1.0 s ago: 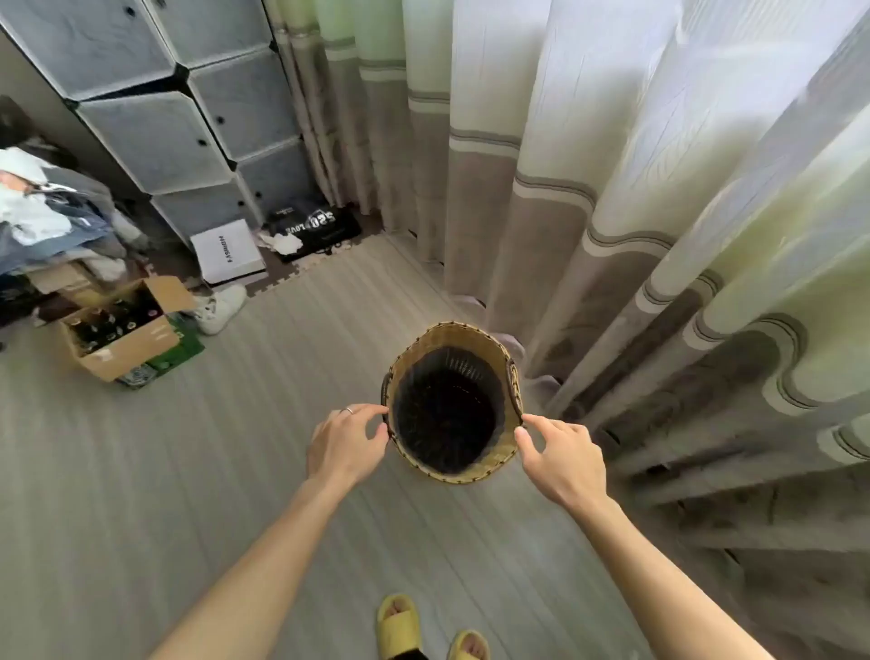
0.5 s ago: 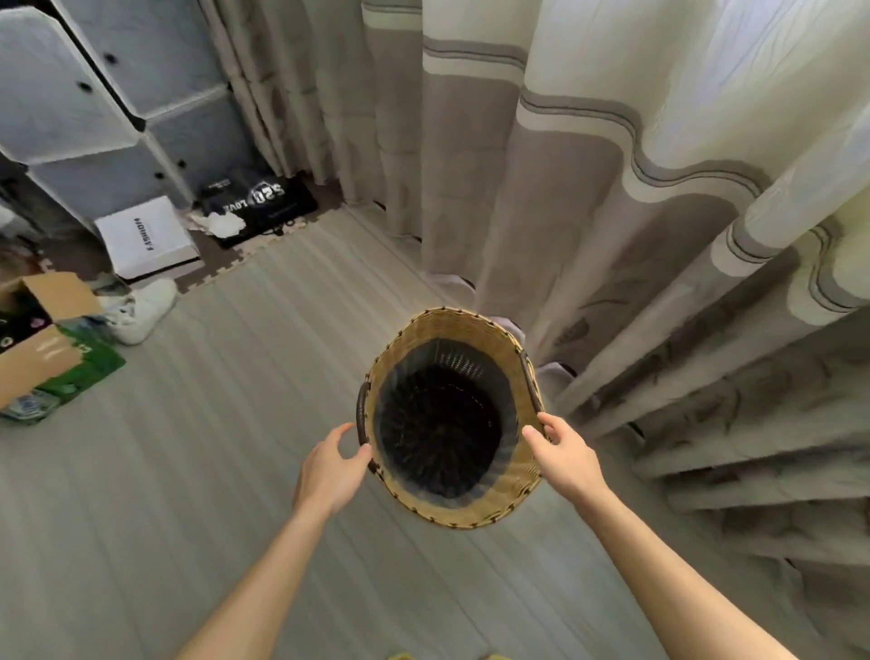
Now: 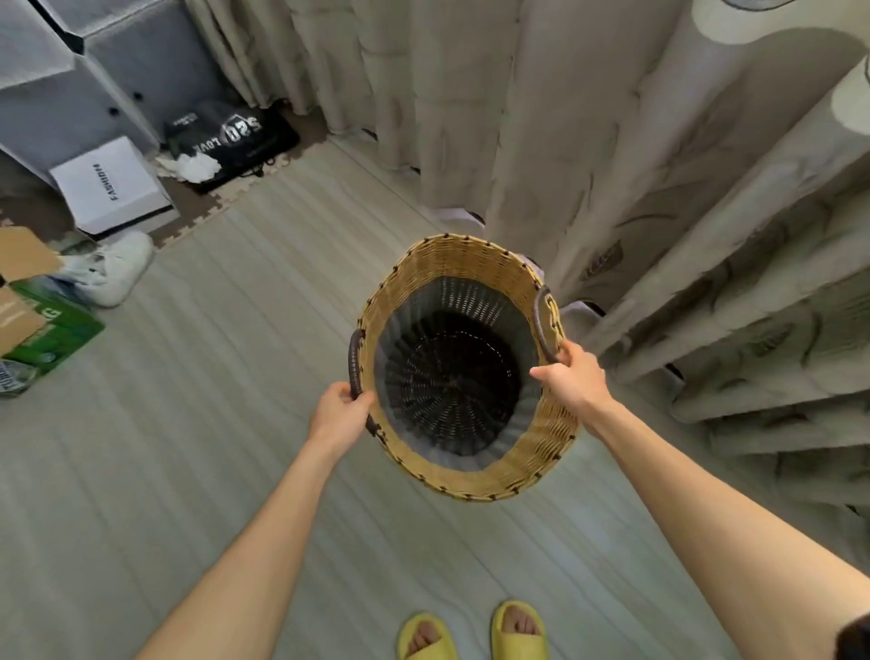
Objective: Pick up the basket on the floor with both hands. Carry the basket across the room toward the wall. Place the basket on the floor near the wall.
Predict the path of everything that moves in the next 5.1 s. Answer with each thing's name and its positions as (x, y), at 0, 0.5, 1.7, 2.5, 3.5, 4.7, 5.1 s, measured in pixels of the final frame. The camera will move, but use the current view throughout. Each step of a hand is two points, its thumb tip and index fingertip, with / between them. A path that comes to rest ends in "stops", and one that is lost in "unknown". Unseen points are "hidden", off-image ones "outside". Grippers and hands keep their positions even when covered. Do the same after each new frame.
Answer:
woven wicker basket: (462, 369) (467, 392) hidden hidden hidden hidden hidden
left hand: (370, 392)/(366, 396) (359, 410)/(365, 419) unknown
right hand: (533, 368)/(559, 343) (532, 380)/(550, 368) unknown

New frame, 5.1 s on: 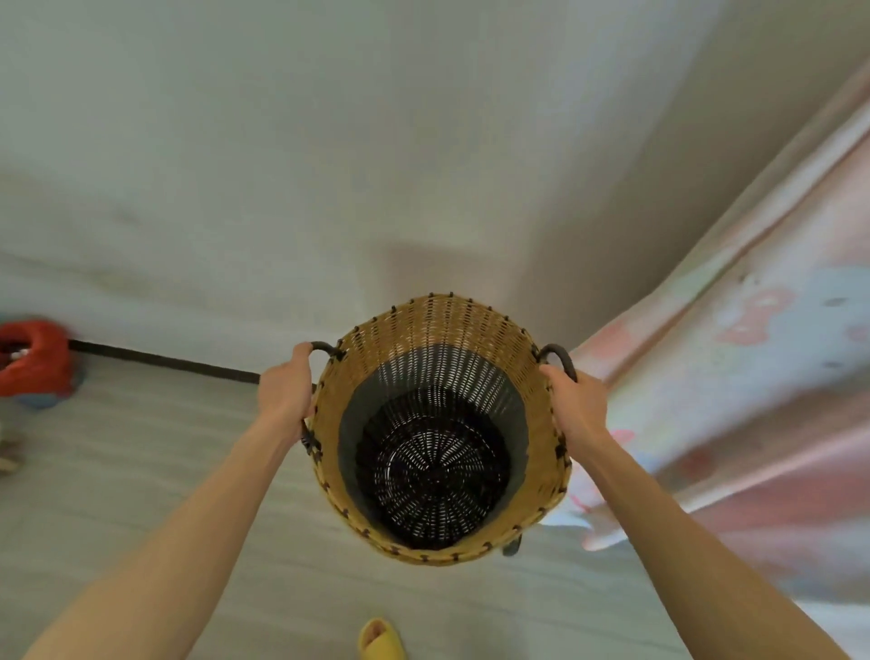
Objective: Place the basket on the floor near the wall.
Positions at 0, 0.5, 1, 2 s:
woven wicker basket: (438, 431) (430, 415) (428, 428) (427, 430)
left hand: (306, 345)/(317, 371) (348, 368)/(356, 381) (366, 414)/(368, 419) (377, 435)/(376, 399)
right hand: (538, 368)/(538, 389) (505, 385)/(503, 400) (479, 428)/(476, 429) (470, 434)/(479, 430)

